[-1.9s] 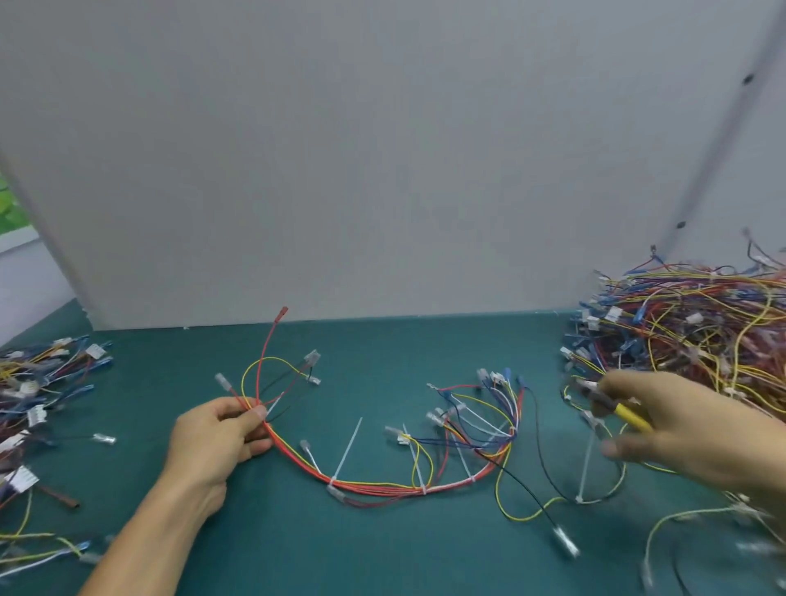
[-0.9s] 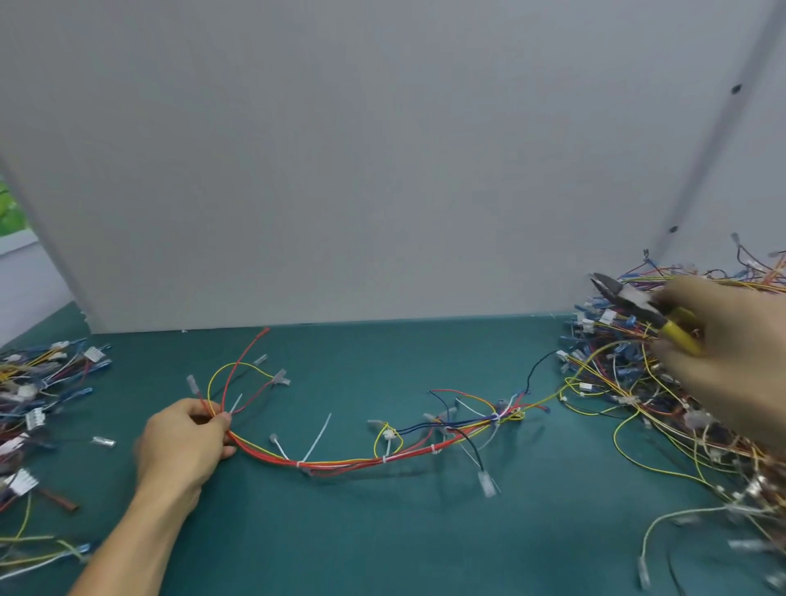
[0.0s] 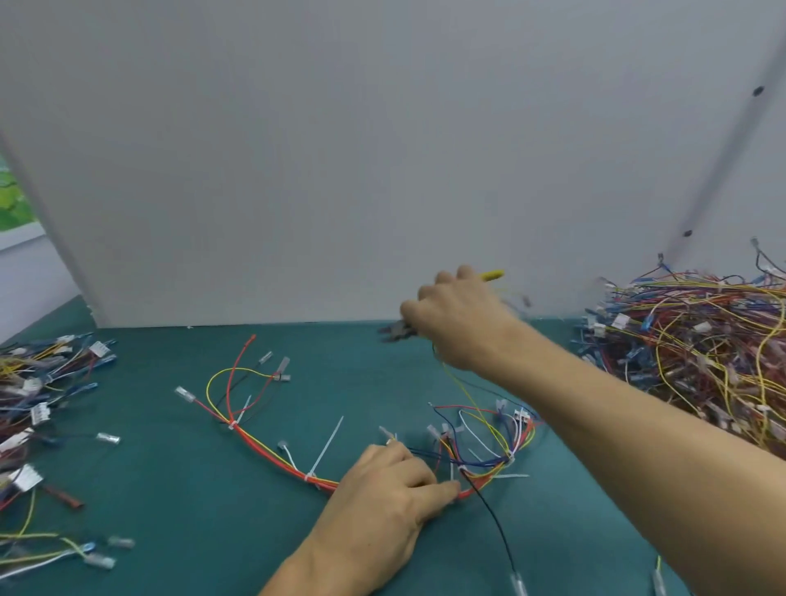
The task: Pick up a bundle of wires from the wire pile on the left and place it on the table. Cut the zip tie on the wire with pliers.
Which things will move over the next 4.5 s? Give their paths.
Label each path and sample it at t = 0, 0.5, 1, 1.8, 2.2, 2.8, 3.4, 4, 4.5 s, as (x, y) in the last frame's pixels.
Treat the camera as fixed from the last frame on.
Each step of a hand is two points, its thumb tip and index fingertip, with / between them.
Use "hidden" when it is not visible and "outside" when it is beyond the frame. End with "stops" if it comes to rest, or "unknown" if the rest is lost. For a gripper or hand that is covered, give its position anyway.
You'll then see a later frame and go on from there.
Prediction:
multicolored zip-tied wire harness: (411, 479) (341, 400) (395, 465) (405, 478) (346, 356) (361, 438) (379, 477) (375, 475) (369, 475)
yellow-handled cutting pliers: (440, 307) (532, 287) (547, 402) (518, 381) (564, 402) (591, 363) (512, 399) (479, 365) (451, 430)
left hand: (437, 516)/(464, 499) (346, 399)/(354, 394) (422, 449)/(438, 453) (437, 484)/(445, 480) (346, 364)/(357, 350) (388, 440)/(401, 435) (429, 515)/(424, 502) (421, 510)/(423, 502) (423, 487)/(416, 497)
right hand: (438, 316)/(413, 311) (527, 290)/(523, 276) (502, 381)/(504, 385) (488, 398)/(501, 386) (494, 399)/(519, 391) (521, 313)/(536, 329) (465, 377)/(475, 411) (421, 376)/(415, 356) (431, 493)/(424, 451)

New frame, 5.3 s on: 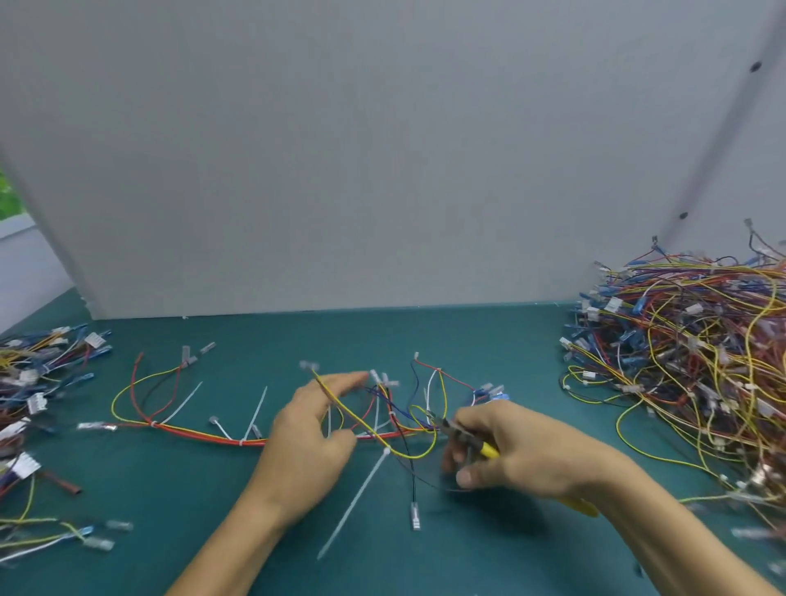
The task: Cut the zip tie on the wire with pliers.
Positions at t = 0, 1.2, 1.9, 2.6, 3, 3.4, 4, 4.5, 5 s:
multicolored zip-tied wire harness: (338, 434) (349, 437) (341, 430) (325, 410) (311, 414) (366, 446) (376, 455) (338, 478) (341, 477)
yellow-handled cutting pliers: (497, 456) (484, 501) (564, 335) (580, 316) (506, 397) (534, 392) (454, 394) (510, 386) (576, 413)
left hand: (344, 440)/(377, 378) (390, 434)/(408, 412) (384, 425)/(392, 421) (338, 396)/(346, 399) (338, 383)/(345, 372) (418, 451)/(437, 467) (411, 451)/(398, 451) (311, 468)/(302, 489) (455, 510)/(460, 499)
right hand: (456, 478)/(458, 464) (465, 531)/(437, 536) (503, 341)/(502, 331) (528, 293)/(538, 288) (471, 374)/(476, 372) (501, 370)/(493, 386) (422, 386)/(429, 371) (469, 374)/(492, 365) (536, 382)/(533, 372)

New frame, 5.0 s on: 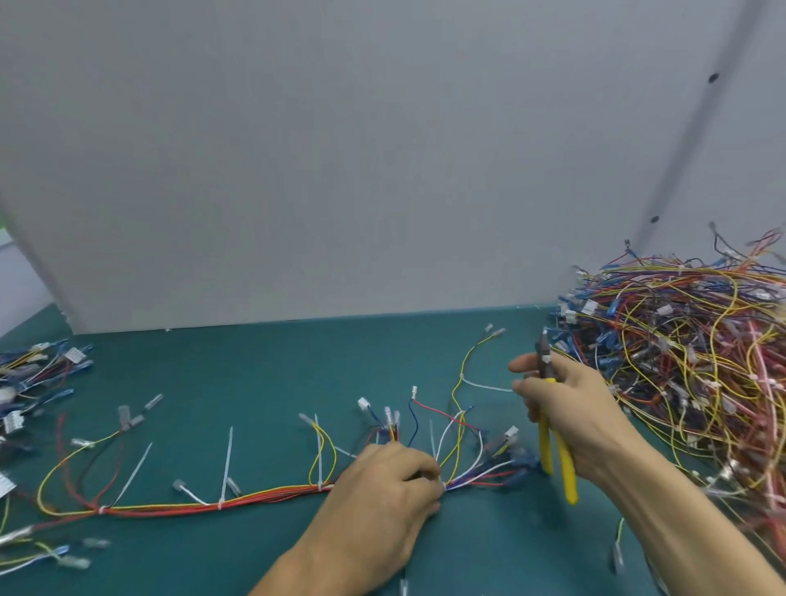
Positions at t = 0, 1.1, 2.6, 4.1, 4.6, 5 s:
multicolored zip-tied wire harness: (322, 487) (328, 496) (320, 492) (330, 485) (343, 497) (355, 507)
yellow-handled cutting pliers: (551, 415) (542, 525) (561, 523) (573, 487) (530, 463) (554, 437)
left hand: (434, 515)/(440, 504) (366, 416)/(346, 358) (283, 471)/(321, 469) (444, 488)/(462, 448) (434, 477)/(453, 456) (461, 502)/(467, 460)
right hand: (513, 386)/(510, 376) (480, 536)/(498, 531) (519, 537)/(452, 474) (522, 462)/(512, 443) (475, 466)/(487, 447) (521, 452)/(541, 424)

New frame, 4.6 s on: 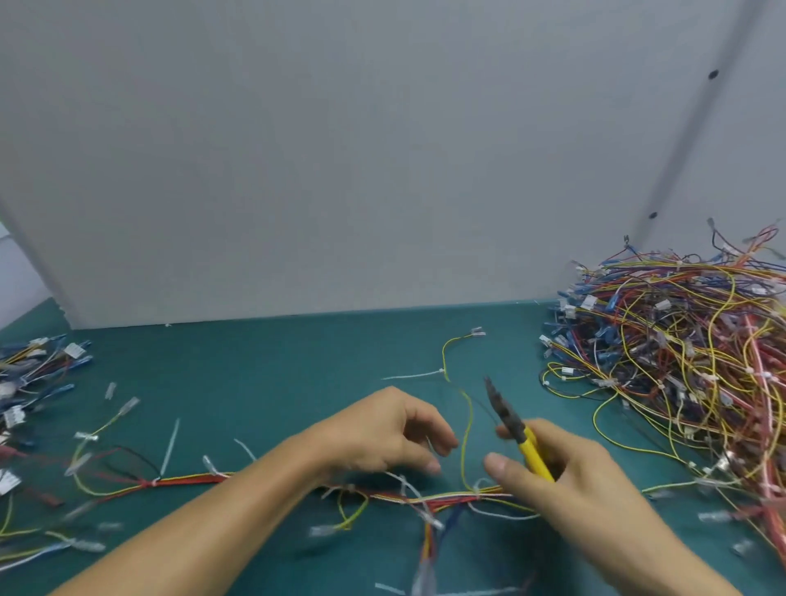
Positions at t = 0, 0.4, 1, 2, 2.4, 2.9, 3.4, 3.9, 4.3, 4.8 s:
multicolored zip-tied wire harness: (348, 489) (359, 499) (333, 479) (346, 489) stops
yellow-handled cutting pliers: (533, 455) (556, 429) (492, 442) (520, 467) (519, 468) (518, 465) (529, 422) (495, 503) (489, 512) (483, 513)
bunch of white zip tie tails: hidden hidden hidden (443, 442) (442, 443) (441, 443) (344, 376) (383, 441) (388, 465) (389, 460)
left hand: (437, 469)/(456, 448) (465, 493)/(469, 453) (453, 449)/(452, 448) (446, 446)/(448, 457) (447, 444)/(448, 459) (449, 447)/(448, 462) (369, 400)/(365, 384) (372, 463)/(406, 459) (418, 500)/(423, 479) (414, 478)/(413, 486)
right hand: (479, 457)/(490, 439) (524, 443)/(543, 416) (476, 456)/(496, 450) (519, 479)/(491, 442) (517, 482)/(487, 442) (516, 471)/(501, 439) (524, 436)/(504, 402) (499, 516)/(497, 489) (496, 523)/(487, 494) (483, 519)/(484, 489)

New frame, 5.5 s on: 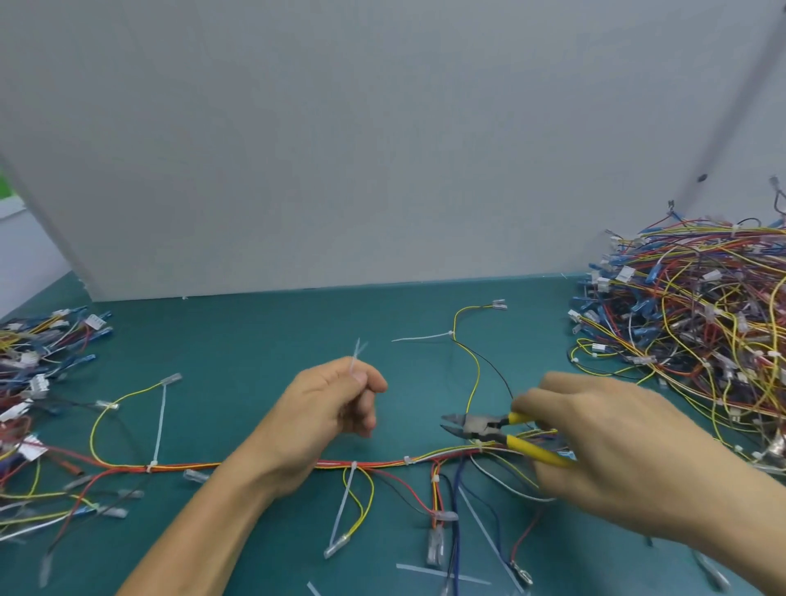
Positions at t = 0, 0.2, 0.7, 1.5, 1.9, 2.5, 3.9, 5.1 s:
multicolored zip-tied wire harness: (354, 466) (357, 464) (354, 466) (352, 465) (351, 465) (345, 466) (340, 463) (465, 475)
yellow-handled cutting pliers: (518, 436) (503, 432) (477, 460) (474, 461) (472, 461) (449, 440) (421, 457) (471, 458)
bunch of white zip tie tails: (356, 356) (393, 409) (387, 410) (387, 408) (384, 407) (308, 370) (324, 421) (300, 387)
left hand: (374, 379)/(381, 393) (402, 464)/(408, 434) (402, 429)/(391, 442) (403, 428)/(391, 441) (401, 429)/(388, 441) (309, 404)/(326, 406) (342, 437)/(338, 451) (316, 438)/(324, 416)
right hand: (513, 447)/(504, 403) (496, 435)/(485, 394) (483, 458)/(478, 439) (483, 465)/(480, 450) (481, 471)/(480, 459) (450, 450)/(441, 425) (445, 460)/(442, 456) (480, 478)/(468, 448)

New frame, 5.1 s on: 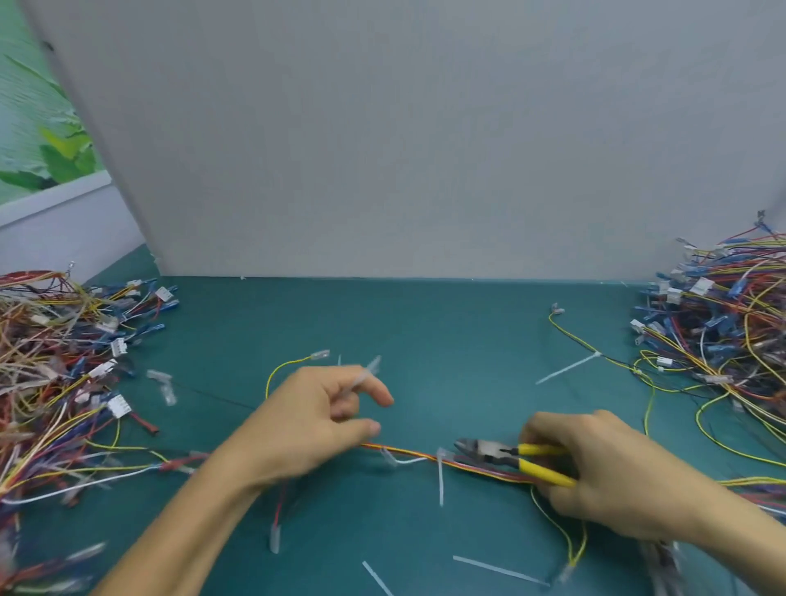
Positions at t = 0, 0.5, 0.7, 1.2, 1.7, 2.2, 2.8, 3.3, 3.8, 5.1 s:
multicolored zip-tied wire harness: (522, 477) (518, 482) (514, 485) (511, 481) (510, 478) (512, 478) (513, 475) (513, 475) (504, 472) (506, 478)
yellow-handled cutting pliers: (531, 461) (527, 473) (508, 479) (505, 473) (504, 477) (499, 473) (497, 471) (431, 440) (396, 434) (389, 444)
bunch of white zip tie tails: (366, 372) (416, 430) (409, 421) (408, 413) (407, 412) (408, 412) (399, 396) (286, 359) (311, 385) (315, 384)
left hand: (378, 423)/(390, 403) (433, 467)/(425, 459) (427, 448)/(418, 454) (424, 443)/(413, 451) (422, 441)/(413, 450) (423, 440)/(412, 449) (415, 423)/(407, 434) (326, 388)/(314, 394) (332, 414)/(322, 423) (332, 412)/(323, 421)
right hand: (540, 482)/(527, 450) (522, 494)/(513, 448) (502, 496)/(506, 459) (495, 484)/(501, 451) (507, 504)/(509, 480) (547, 502)/(533, 479) (502, 502)/(515, 476) (422, 452)/(427, 432) (378, 455)/(404, 439) (370, 458)/(405, 446)

